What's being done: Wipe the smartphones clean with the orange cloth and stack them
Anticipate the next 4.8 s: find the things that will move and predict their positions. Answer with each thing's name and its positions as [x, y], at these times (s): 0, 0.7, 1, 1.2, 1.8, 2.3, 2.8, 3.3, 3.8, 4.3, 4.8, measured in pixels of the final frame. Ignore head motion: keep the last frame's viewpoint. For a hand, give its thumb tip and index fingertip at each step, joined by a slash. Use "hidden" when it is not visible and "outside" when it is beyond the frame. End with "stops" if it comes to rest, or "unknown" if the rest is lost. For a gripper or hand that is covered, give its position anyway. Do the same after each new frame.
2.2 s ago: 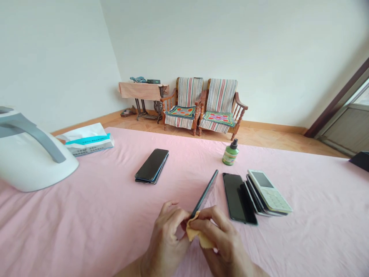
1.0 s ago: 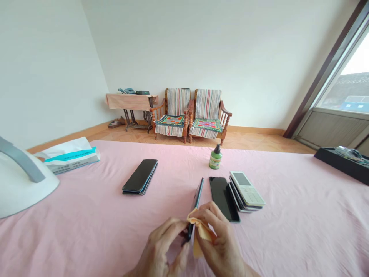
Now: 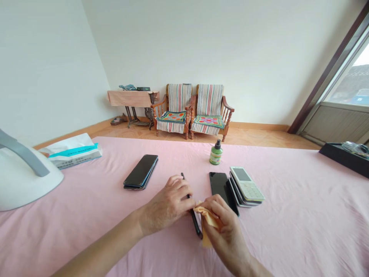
dark smartphone: [191, 205] [172, 205] [170, 205] [170, 202] [179, 200] [184, 201] [185, 204] [189, 204] [186, 198] stops
orange cloth: [207, 222] [203, 208] [206, 215] [210, 207] [216, 207] [215, 206] [208, 210] [213, 206] [209, 208] [196, 215] [197, 216]
left hand: [195, 206]/[195, 207] [182, 202]/[186, 205] [182, 204]/[187, 207] [182, 203]/[185, 205] [175, 202]/[181, 198] [179, 207]/[184, 202] [179, 209]/[185, 204] [179, 211]/[185, 205] [175, 209]/[189, 204] stops
right hand: [205, 215]/[198, 216] [206, 210]/[195, 200] [207, 211]/[198, 213] [212, 206]/[203, 199] [215, 205]/[210, 197] [215, 208]/[207, 198] [211, 217]/[203, 204] [211, 203]/[206, 195] [208, 203]/[203, 197] [202, 227]/[191, 215] [204, 223]/[193, 212]

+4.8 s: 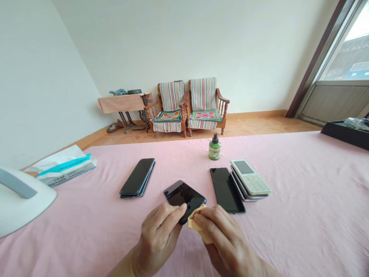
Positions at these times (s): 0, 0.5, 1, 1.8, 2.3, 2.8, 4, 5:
dark smartphone: [184, 200] [185, 201] [185, 202] [187, 209] [183, 202] [184, 196] [187, 204] [186, 205]
orange cloth: [198, 222] [198, 230] [191, 231] [212, 214] [206, 221] [204, 215] [205, 226] [189, 230]
left hand: [176, 215]/[188, 208] [177, 215]/[188, 209] [175, 219]/[188, 210] [184, 229]/[192, 225] [173, 220]/[188, 216] [170, 204]/[167, 185] [186, 235]/[175, 187] [189, 242]/[173, 188]
right hand: [207, 229]/[193, 219] [205, 229]/[190, 219] [199, 238]/[188, 229] [215, 215]/[205, 209] [210, 226]/[197, 224] [206, 221]/[195, 216] [200, 221]/[194, 222] [196, 234]/[181, 241]

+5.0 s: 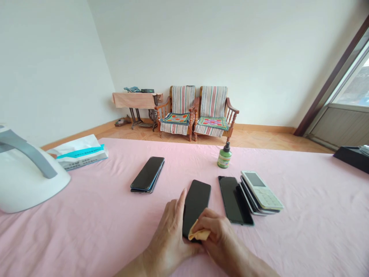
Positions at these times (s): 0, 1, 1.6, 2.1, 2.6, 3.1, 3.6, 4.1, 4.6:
dark smartphone: [196, 208] [196, 203] [195, 204] [194, 204] [198, 202] [198, 198] [196, 198] [194, 204] [195, 217]
orange cloth: [199, 232] [213, 227] [202, 196] [195, 213] [199, 189] [198, 193] [196, 186] [201, 208] [198, 223]
left hand: [196, 245]/[186, 189] [192, 209]/[191, 207] [196, 222]/[192, 196] [196, 224]/[194, 195] [188, 234]/[193, 197] [189, 226]/[196, 211] [187, 230]/[190, 199] [190, 237]/[188, 201] [192, 232]/[183, 195]
right hand: [206, 238]/[191, 241] [205, 212]/[205, 220] [207, 199]/[196, 198] [200, 214]/[187, 215] [204, 193]/[194, 191] [205, 198]/[192, 194] [201, 191]/[192, 186] [202, 214]/[193, 210] [202, 230]/[189, 226]

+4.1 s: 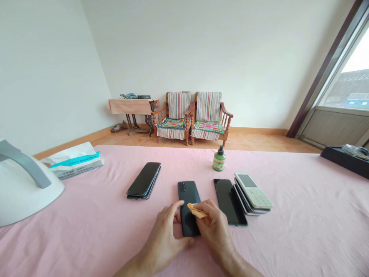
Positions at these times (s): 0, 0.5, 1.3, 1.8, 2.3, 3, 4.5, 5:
dark smartphone: [190, 208] [192, 221] stops
orange cloth: [197, 211] [194, 227] [187, 194] [187, 194] [189, 198] [188, 198] [185, 193] [188, 193]
left hand: [187, 241]/[184, 205] [188, 236]/[180, 200] [191, 260]/[185, 204] [191, 260]/[185, 204] stops
right hand: [198, 217]/[189, 213] [198, 233]/[185, 230] [191, 195]/[183, 200] [194, 197]/[186, 201] [195, 198]/[185, 201] [196, 197]/[185, 201] [192, 197]/[183, 198] [195, 199]/[187, 201]

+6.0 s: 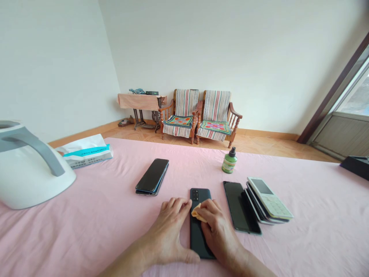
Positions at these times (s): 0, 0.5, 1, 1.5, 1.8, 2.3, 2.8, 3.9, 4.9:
orange cloth: [198, 213] [196, 199] [214, 242] [219, 248] [217, 247] [208, 193] [211, 222] [199, 200] [197, 195]
left hand: [200, 263]/[195, 205] [201, 260]/[194, 203] [200, 265]/[198, 205] [200, 263]/[200, 206] [200, 264]/[199, 206] [204, 267]/[199, 205] [203, 270]/[199, 206] stops
right hand: [206, 219]/[191, 217] [204, 202]/[191, 201] [225, 248]/[204, 254] [219, 251]/[208, 261] [218, 249]/[206, 258] [212, 194]/[206, 200] [218, 226]/[213, 232] [205, 203]/[198, 208] [203, 199]/[195, 201]

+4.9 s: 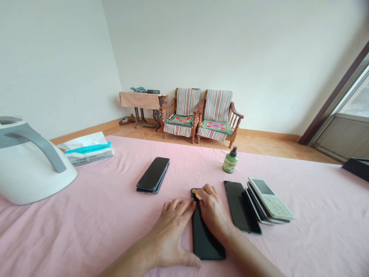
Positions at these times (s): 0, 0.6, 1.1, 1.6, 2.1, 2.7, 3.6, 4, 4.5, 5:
dark smartphone: [206, 222] [206, 222] [206, 222] [205, 221] [206, 221] [205, 221] [205, 217] [202, 209] [195, 200] [206, 218]
orange cloth: [197, 194] [197, 197] [197, 197] [197, 196] [196, 196] [199, 217] [227, 236] [221, 224] [209, 211] [215, 203]
left hand: [203, 269]/[199, 205] [203, 269]/[200, 205] [202, 266]/[198, 205] [200, 266]/[198, 205] [201, 262]/[199, 208] [201, 263]/[199, 212] [197, 253]/[204, 221] [205, 243]/[206, 215] [195, 209]/[191, 209] [201, 223]/[196, 225]
right hand: [203, 198]/[195, 200] [201, 201]/[194, 203] [202, 201]/[194, 202] [202, 200]/[195, 201] [201, 201]/[194, 202] [203, 219]/[193, 215] [218, 216]/[216, 225] [216, 207]/[212, 215] [206, 214]/[202, 216] [220, 211]/[211, 202]

